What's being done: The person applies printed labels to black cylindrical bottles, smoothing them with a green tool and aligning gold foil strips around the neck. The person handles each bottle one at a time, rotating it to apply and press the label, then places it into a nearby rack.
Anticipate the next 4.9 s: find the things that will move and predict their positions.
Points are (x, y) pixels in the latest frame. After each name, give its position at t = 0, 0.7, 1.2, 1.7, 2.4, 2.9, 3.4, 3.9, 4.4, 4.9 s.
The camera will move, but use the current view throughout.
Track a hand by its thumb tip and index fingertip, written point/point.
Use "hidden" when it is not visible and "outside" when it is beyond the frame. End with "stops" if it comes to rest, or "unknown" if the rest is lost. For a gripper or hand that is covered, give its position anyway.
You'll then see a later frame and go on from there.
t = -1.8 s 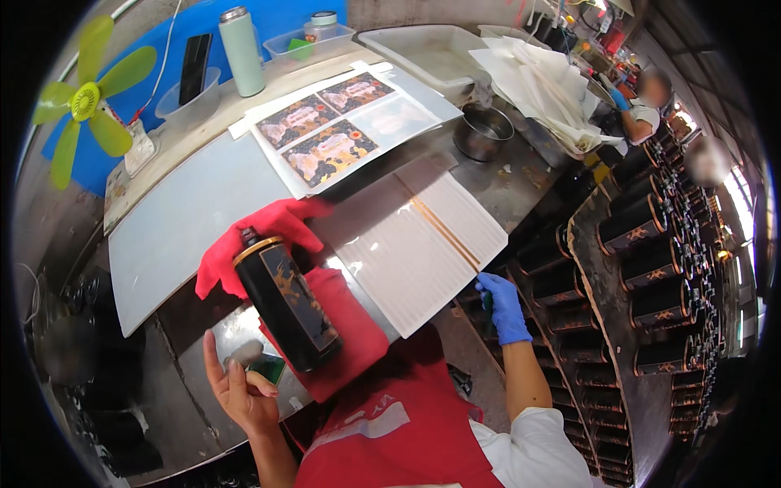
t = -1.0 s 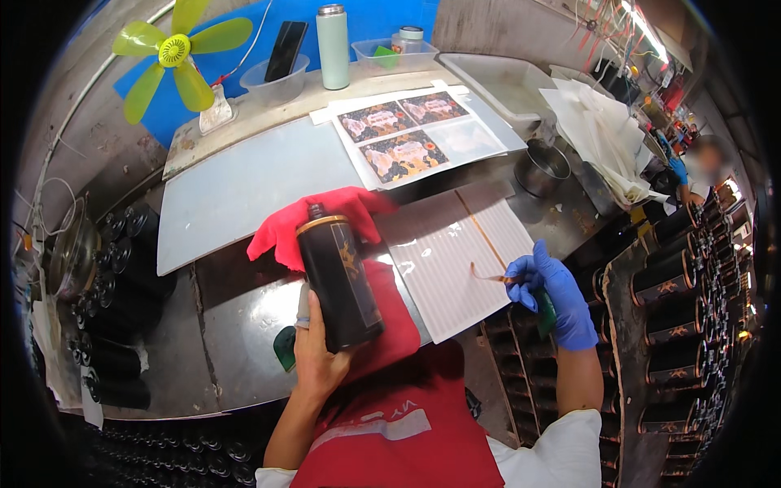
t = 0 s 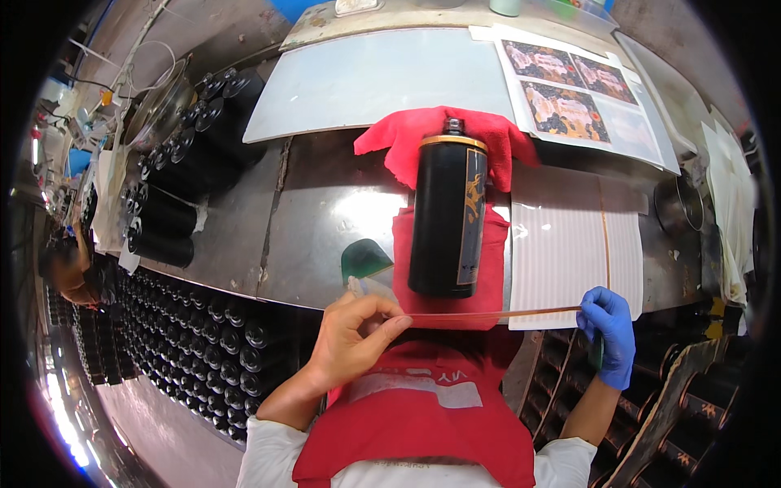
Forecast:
gold foil strip: (491, 314) (503, 294) (501, 295) (494, 295) (466, 296) (450, 303) (463, 301) (443, 298) (435, 300) (436, 300)
green plastic scraper: (596, 353) (594, 329) (589, 327) (573, 327) (551, 339) (532, 351) (536, 345) (510, 347) (495, 347) (507, 340)
left hand: (405, 323)/(398, 320) (425, 295)/(414, 287) (434, 299)/(411, 271) (422, 294)/(406, 270) (432, 306)/(389, 219) (438, 318)/(393, 217) (450, 300)/(450, 230) (442, 302)/(400, 218) (443, 313)/(413, 221) (440, 313)/(413, 226)
right hand: (584, 305)/(585, 308) (579, 285)/(579, 292) (571, 282)/(574, 290) (560, 283)/(562, 289) (533, 289)/(536, 292) (509, 301)/(510, 304) (509, 298)/(511, 302) (480, 298)/(481, 301) (463, 299)/(465, 301) (484, 286)/(484, 288)

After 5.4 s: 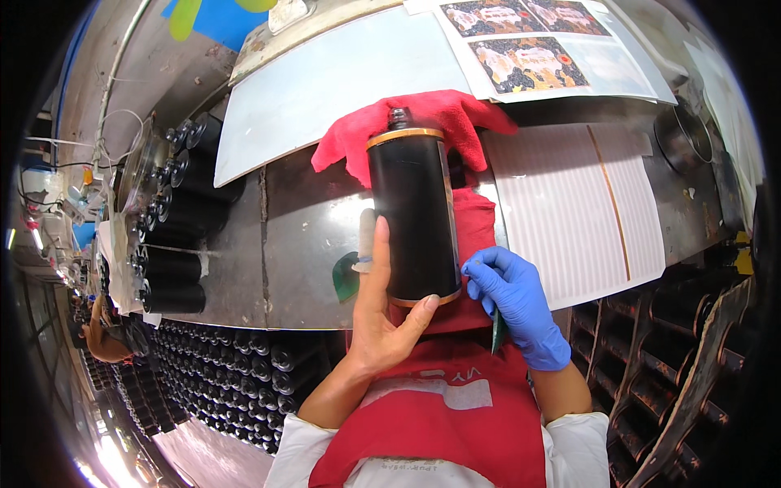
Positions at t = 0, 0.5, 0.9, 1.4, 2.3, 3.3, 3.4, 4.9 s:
gold foil strip: (421, 300) (443, 299) (445, 299) (407, 301) (425, 303) (418, 305) (421, 304) hidden
green plastic scraper: (498, 329) (511, 305) (526, 275) (458, 318) (488, 315) (488, 310) (479, 313) (493, 306)
left hand: (432, 297)/(382, 222) (432, 294)/(378, 214) (433, 294)/(375, 206) (440, 313)/(384, 215) (419, 299)/(372, 226) (417, 296)/(382, 234) (421, 298)/(392, 239) (431, 322)/(452, 317)
right hand: (472, 262)/(468, 269) (495, 236)/(483, 248) (544, 251)/(531, 232) (480, 310)/(490, 278) (484, 309)/(501, 279) (479, 306)/(493, 276) (475, 311)/(490, 278) (497, 294)/(507, 268)

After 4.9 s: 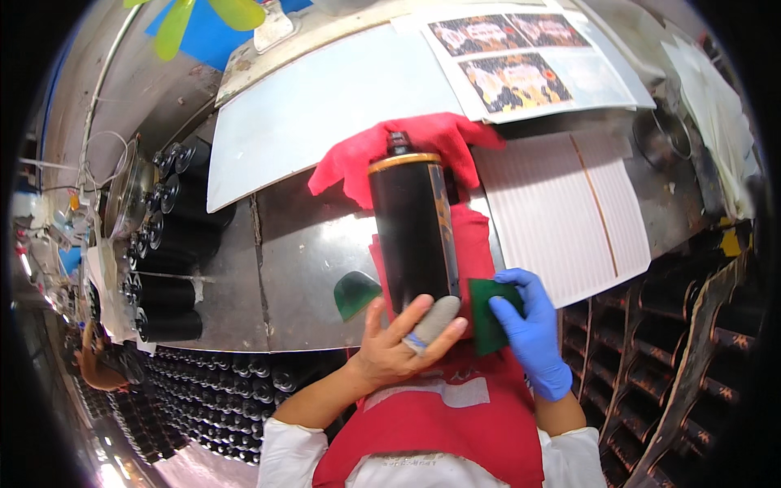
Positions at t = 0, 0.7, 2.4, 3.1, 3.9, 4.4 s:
black cylindrical bottle: hidden hidden (189, 253) (326, 323) (444, 234) (447, 237)
printed black and gold label: (515, 82) (515, 82) (515, 82) (515, 82) (515, 82) (545, 100)
green plastic scraper: (493, 312) (439, 152) hidden hidden (571, 150) (594, 168)
left hand: (435, 332)/(456, 326) (352, 342)/(329, 328) (160, 235)/(151, 243) (251, 351)/(232, 329) (438, 262)/(380, 190) (432, 261)/(392, 190)
right hand: (496, 301)/(503, 276) (395, 154)/(415, 140) (719, 268)/(722, 257) (450, 344)/(438, 263) (575, 89)/(567, 114) (595, 114)/(603, 119)

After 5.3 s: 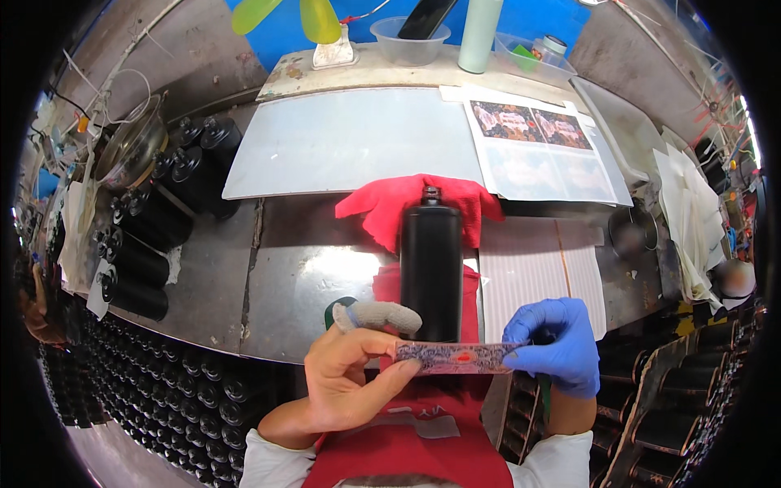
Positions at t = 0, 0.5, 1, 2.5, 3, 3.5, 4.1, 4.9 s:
printed black and gold label: (455, 357) (435, 287) (434, 275) stops
green plastic scraper: (544, 390) (498, 292) (494, 277) (485, 363) (455, 370) (464, 331) (515, 290) (468, 331)
left hand: (409, 364)/(406, 353) (400, 253)/(400, 245) (397, 236)/(399, 234) (415, 324)/(401, 273) (420, 297)/(402, 242) (429, 280)/(396, 219) (393, 230)/(400, 239) (339, 309)/(327, 281)
right hand: (503, 360)/(507, 344) (470, 244)/(472, 246) (468, 232)/(469, 235) (465, 320)/(473, 290) (429, 334)/(465, 265) (453, 283)/(468, 227) (516, 284)/(523, 253) (468, 337)/(471, 316)

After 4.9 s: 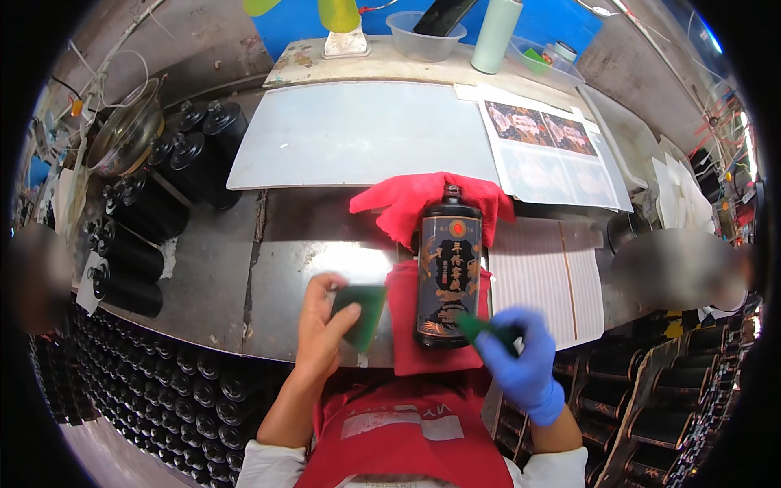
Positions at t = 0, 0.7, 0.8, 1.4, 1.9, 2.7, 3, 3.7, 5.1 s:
green plastic scraper: (488, 332) (493, 278) (509, 272) (508, 288) (478, 298) (472, 316) (476, 328) (440, 375) (429, 369)
green plastic scraper: (359, 314) (395, 259) (376, 255) (372, 279) (390, 301) (343, 296) stops
left hand: (356, 308)/(343, 279) (390, 238)/(380, 233) (383, 240)/(370, 234) (371, 262)/(359, 257) (388, 288)/(378, 280) (425, 343)/(437, 313) (397, 334)/(402, 311) (422, 333)/(420, 296) (431, 351)/(393, 285)
right hand: (488, 337)/(492, 317) (501, 260)/(504, 245) (512, 259)/(519, 242) (513, 276)/(521, 261) (484, 287)/(488, 271) (480, 334)/(487, 326) (474, 357)/(484, 349) (456, 379)/(455, 373) (453, 387)/(440, 378)

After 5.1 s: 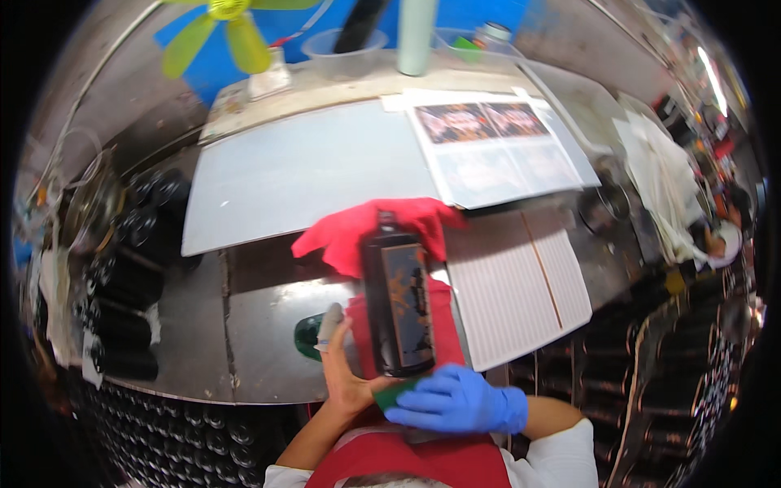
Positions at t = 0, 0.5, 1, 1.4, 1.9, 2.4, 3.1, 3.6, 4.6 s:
gold foil strip: (542, 268) (530, 266) (555, 295) (524, 373) (453, 260) (445, 247) (442, 249) (436, 250) (410, 252)
printed black and gold label: (409, 305) (394, 305) (404, 304) (407, 295) (407, 295) (407, 295) (407, 295) (407, 295) (380, 294)
green plastic scraper: (393, 396) (538, 354) (582, 375) (596, 393) (572, 274) (554, 259) (547, 257) (539, 258) (502, 268)
left hand: (399, 374)/(345, 322) (402, 373)/(355, 314) (387, 362)/(363, 317) (498, 367)/(517, 330) (360, 279)/(358, 276) (362, 254)/(358, 250) (356, 246)/(346, 244) (360, 249)/(344, 246) (431, 369)/(433, 336)
right hand: (421, 409)/(404, 404) (551, 319)/(550, 326) (580, 333)/(578, 334) (543, 370)/(559, 360) (541, 236)/(544, 242) (527, 224)/(529, 231) (521, 225)/(522, 232) (510, 227)/(512, 235) (470, 235)/(474, 241)

